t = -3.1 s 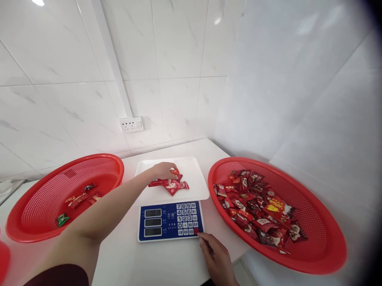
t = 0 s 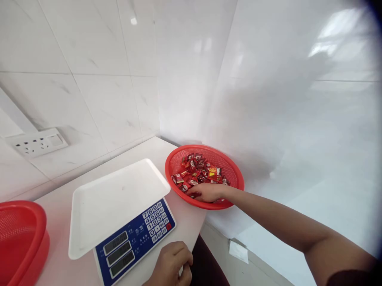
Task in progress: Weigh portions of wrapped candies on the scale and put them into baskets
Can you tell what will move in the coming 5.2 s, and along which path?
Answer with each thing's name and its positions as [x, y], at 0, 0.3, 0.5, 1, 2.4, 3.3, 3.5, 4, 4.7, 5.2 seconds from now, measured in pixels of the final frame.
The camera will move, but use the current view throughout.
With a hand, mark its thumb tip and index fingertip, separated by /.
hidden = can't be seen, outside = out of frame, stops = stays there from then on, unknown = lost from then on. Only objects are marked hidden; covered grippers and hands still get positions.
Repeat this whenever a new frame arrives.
small red and gold candy: hidden hidden hidden hidden [129, 210] hidden hidden [109, 204] stops
small dark red candy: hidden hidden hidden hidden [158, 202] [155, 217] [131, 206] [123, 195] stops
left hand: [183, 266]/[190, 271] [179, 267]/[187, 268] [176, 254]/[183, 255] [177, 254]/[185, 255] [124, 218]/[125, 210] [140, 213]/[148, 221] [121, 207]/[124, 207] [120, 220]/[116, 209] [129, 246]/[132, 235] [128, 247]/[131, 236]
right hand: [197, 201]/[186, 199] [194, 179]/[188, 176] [182, 184]/[176, 172] [192, 185]/[185, 181] [158, 205]/[155, 184] [155, 228]/[150, 198] [163, 216]/[159, 192] [211, 189]/[203, 177] [205, 171]/[197, 165] [193, 200]/[179, 182]

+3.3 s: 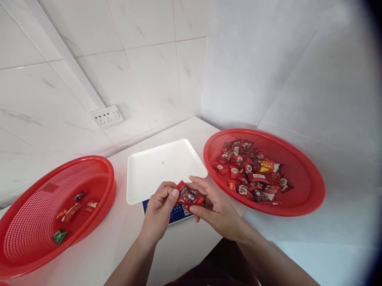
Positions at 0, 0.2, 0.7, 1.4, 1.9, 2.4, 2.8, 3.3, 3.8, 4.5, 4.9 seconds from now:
small dark red candy: [190, 196] [168, 179] [162, 167] stops
left hand: [177, 190]/[184, 198] [160, 179]/[163, 180] [159, 189]/[156, 178] [165, 211]/[168, 203] [165, 212]/[168, 204] [165, 212]/[167, 204] [165, 213]/[168, 205] [167, 214]/[169, 206] [166, 216]/[168, 208] [168, 220]/[172, 213] [182, 214]/[186, 207]
right hand: [190, 208]/[187, 178] [198, 199]/[195, 175] [260, 186]/[251, 169] [254, 162]/[244, 153] [230, 190]/[216, 167] [239, 156]/[227, 150] [226, 183]/[217, 165] [228, 168]/[225, 167] [216, 170]/[217, 168] [222, 172]/[222, 170] [227, 164]/[220, 160]

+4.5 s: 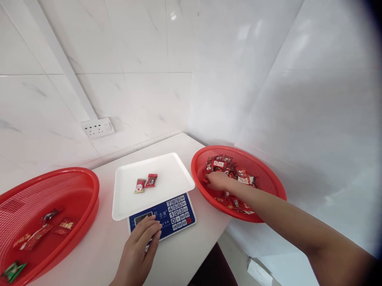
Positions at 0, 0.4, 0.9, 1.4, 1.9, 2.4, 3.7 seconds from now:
red candy with yellow lettering: hidden [211, 168] [176, 240] [159, 233] [141, 192] stops
red candy with oval label: hidden hidden hidden [185, 263] [183, 256] [179, 250] [135, 199]
large red candy with white label: hidden [230, 191] [207, 266] [206, 273] [205, 273] [201, 272] [153, 197]
left hand: [158, 234]/[162, 227] [172, 226]/[176, 219] [178, 239]/[181, 232] [163, 229]/[163, 230] [140, 202]/[139, 193] [182, 255]/[186, 239] [157, 206]/[149, 188]
right hand: [208, 184]/[208, 183] [212, 176]/[207, 173] [181, 260]/[175, 253] [180, 261]/[181, 260] [181, 250]/[179, 250] [182, 238]/[173, 234] [207, 218]/[201, 213]

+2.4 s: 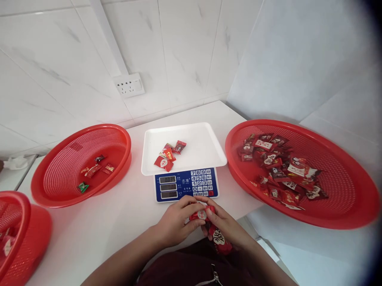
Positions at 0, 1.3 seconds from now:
red candy with oval label: [199, 214] [161, 160]
large red candy with white label: [220, 240] [179, 163]
left hand: [202, 220]/[208, 208] [182, 171]/[176, 153]
right hand: [205, 207]/[193, 199] [237, 198]/[231, 190]

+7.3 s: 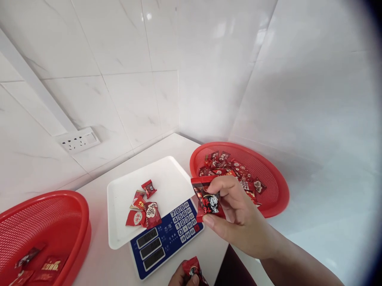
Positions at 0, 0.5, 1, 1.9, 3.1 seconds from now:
red and black candy: hidden hidden [196, 276] [160, 213] [164, 193]
red and black candy: [208, 199] [208, 202] [208, 210] [209, 238] [211, 237]
right hand: [206, 217]/[209, 196] [209, 221]/[202, 190] [207, 223]/[200, 200] [208, 247]/[206, 229] [209, 247]/[207, 228]

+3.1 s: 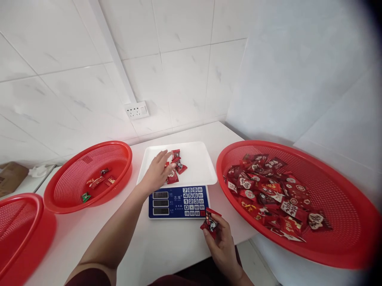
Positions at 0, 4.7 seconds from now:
right hand: [206, 229]/[211, 215] [201, 226]/[202, 213]

